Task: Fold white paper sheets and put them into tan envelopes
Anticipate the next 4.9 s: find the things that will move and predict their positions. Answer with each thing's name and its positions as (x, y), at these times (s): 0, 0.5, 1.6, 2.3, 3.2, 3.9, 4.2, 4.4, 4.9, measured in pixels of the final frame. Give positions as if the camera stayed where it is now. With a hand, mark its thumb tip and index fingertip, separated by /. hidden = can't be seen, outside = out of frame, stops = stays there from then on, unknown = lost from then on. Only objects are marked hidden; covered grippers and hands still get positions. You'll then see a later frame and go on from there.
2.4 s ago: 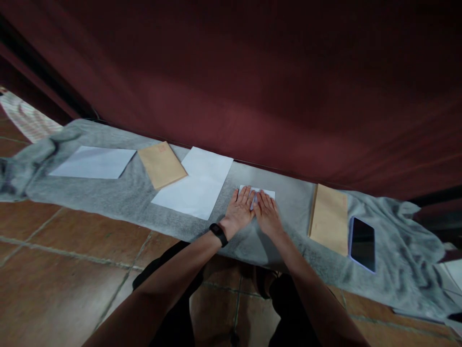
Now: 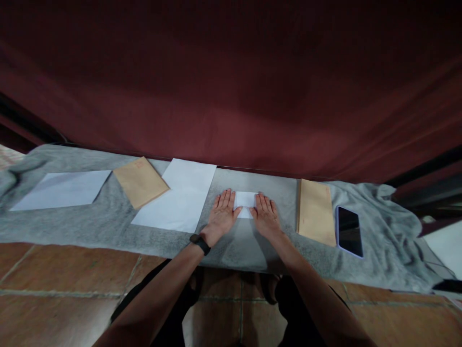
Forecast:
left hand: (239, 208)/(233, 193) (234, 206)/(229, 193) (240, 215)/(237, 199) (242, 211)/(245, 197) (246, 212)/(244, 197) (239, 210)/(234, 194) (235, 209)/(230, 195) (234, 208)/(229, 194) (243, 218)/(244, 202)
right hand: (252, 210)/(257, 196) (257, 211)/(261, 198) (251, 219)/(255, 203) (242, 206)/(244, 195) (249, 210)/(251, 197) (257, 211)/(260, 198) (260, 212)/(263, 200) (262, 211)/(264, 198) (241, 211)/(242, 200)

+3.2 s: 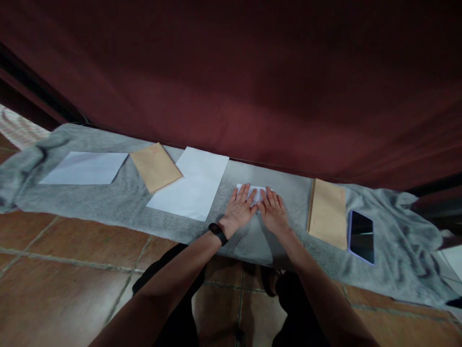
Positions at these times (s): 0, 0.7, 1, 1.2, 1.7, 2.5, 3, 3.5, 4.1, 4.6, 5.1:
left hand: (256, 206)/(256, 191) (250, 203)/(245, 187) (245, 202)/(241, 187) (244, 201)/(240, 187) (253, 212)/(255, 196) (265, 230)/(263, 212) (265, 231)/(262, 213) (258, 224)/(259, 209) (250, 211)/(251, 196) (251, 205)/(245, 189) (247, 201)/(239, 186)
right hand: (260, 204)/(262, 192) (268, 206)/(271, 194) (271, 208)/(273, 195) (272, 206)/(276, 194) (252, 205)/(253, 193) (249, 202)/(245, 194) (245, 200)/(240, 194) (250, 200)/(247, 190) (254, 204)/(257, 191) (257, 206)/(265, 192) (263, 208)/(272, 194)

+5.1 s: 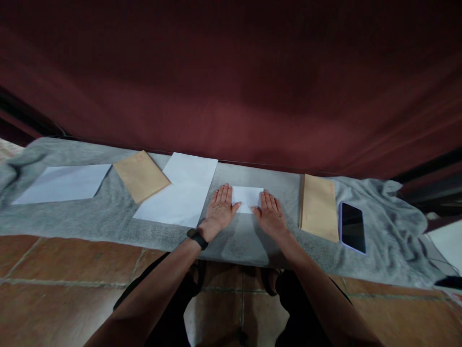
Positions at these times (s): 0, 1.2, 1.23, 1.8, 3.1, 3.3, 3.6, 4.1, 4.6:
left hand: (238, 203)/(229, 188) (237, 205)/(236, 191) (237, 205)/(236, 191) (239, 205)/(235, 191) (241, 213)/(244, 198) (243, 215)/(240, 198) (243, 214)/(241, 199) (235, 212)/(243, 205) (235, 199)/(238, 199)
right hand: (255, 208)/(263, 194) (240, 204)/(245, 192) (241, 204)/(246, 192) (246, 202)/(252, 189) (243, 210)/(247, 196) (245, 211)/(251, 196) (251, 211)/(257, 196) (251, 215)/(255, 198) (259, 201)/(253, 198)

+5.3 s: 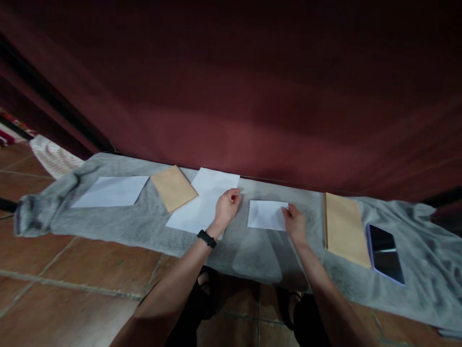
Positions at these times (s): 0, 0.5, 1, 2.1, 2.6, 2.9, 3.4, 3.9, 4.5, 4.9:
folded white paper: (268, 215) (264, 218) (264, 217) (274, 226) stops
tan envelope: (174, 187) (173, 186) (167, 185) (248, 190) (245, 195) (253, 198) (253, 214) (254, 215) (247, 215) (245, 214)
left hand: (238, 198)/(240, 192) (177, 197)/(158, 194) (157, 192)/(154, 191) (258, 213)/(252, 208) (261, 218)/(257, 210) (271, 228)/(267, 234) (264, 233)/(271, 204) (263, 231)/(272, 206) (261, 237)/(268, 205) (261, 238)/(263, 204)
right hand: (284, 208)/(281, 211) (274, 214)/(277, 201) (260, 223)/(262, 210) (276, 214)/(271, 208) (274, 211)/(269, 208) (275, 209)/(271, 207) (272, 220)/(267, 216) (273, 217)/(268, 214) (281, 216)/(279, 216) (274, 219)/(271, 223)

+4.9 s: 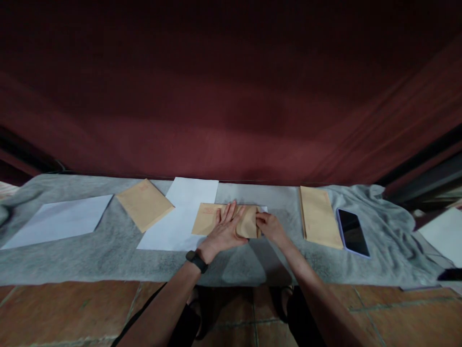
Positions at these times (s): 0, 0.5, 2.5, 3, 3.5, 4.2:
folded white paper: (263, 209) (263, 209) (263, 209) (263, 209) (263, 209) (250, 219)
tan envelope: (226, 221) (219, 220) (247, 234) (248, 238) (238, 229) (211, 219)
left hand: (245, 242)/(244, 207) (246, 240)/(246, 208) (239, 251)/(250, 218) (240, 251)/(253, 222) (240, 243)/(247, 212) (212, 234)/(215, 201)
right hand: (256, 221)/(254, 225) (244, 223)/(243, 221) unknown

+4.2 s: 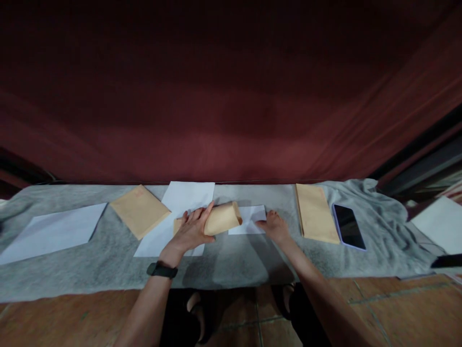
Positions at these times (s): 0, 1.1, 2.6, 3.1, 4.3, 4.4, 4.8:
folded white paper: (248, 220) (258, 214) hidden hidden hidden hidden hidden
tan envelope: (208, 222) (212, 223) (225, 222) (228, 213) (243, 216) stops
left hand: (211, 237)/(212, 204) (217, 240)/(217, 205) (229, 238)/(233, 204) (226, 226)/(231, 200) (232, 232)/(230, 222) (232, 228)/(232, 220) (249, 232)/(247, 213)
right hand: (257, 222)/(265, 218) (266, 219)/(267, 223) (251, 224)/(251, 225) (254, 220)/(250, 217) (242, 224)/(239, 211) (242, 222)/(240, 209) (246, 208)/(242, 199)

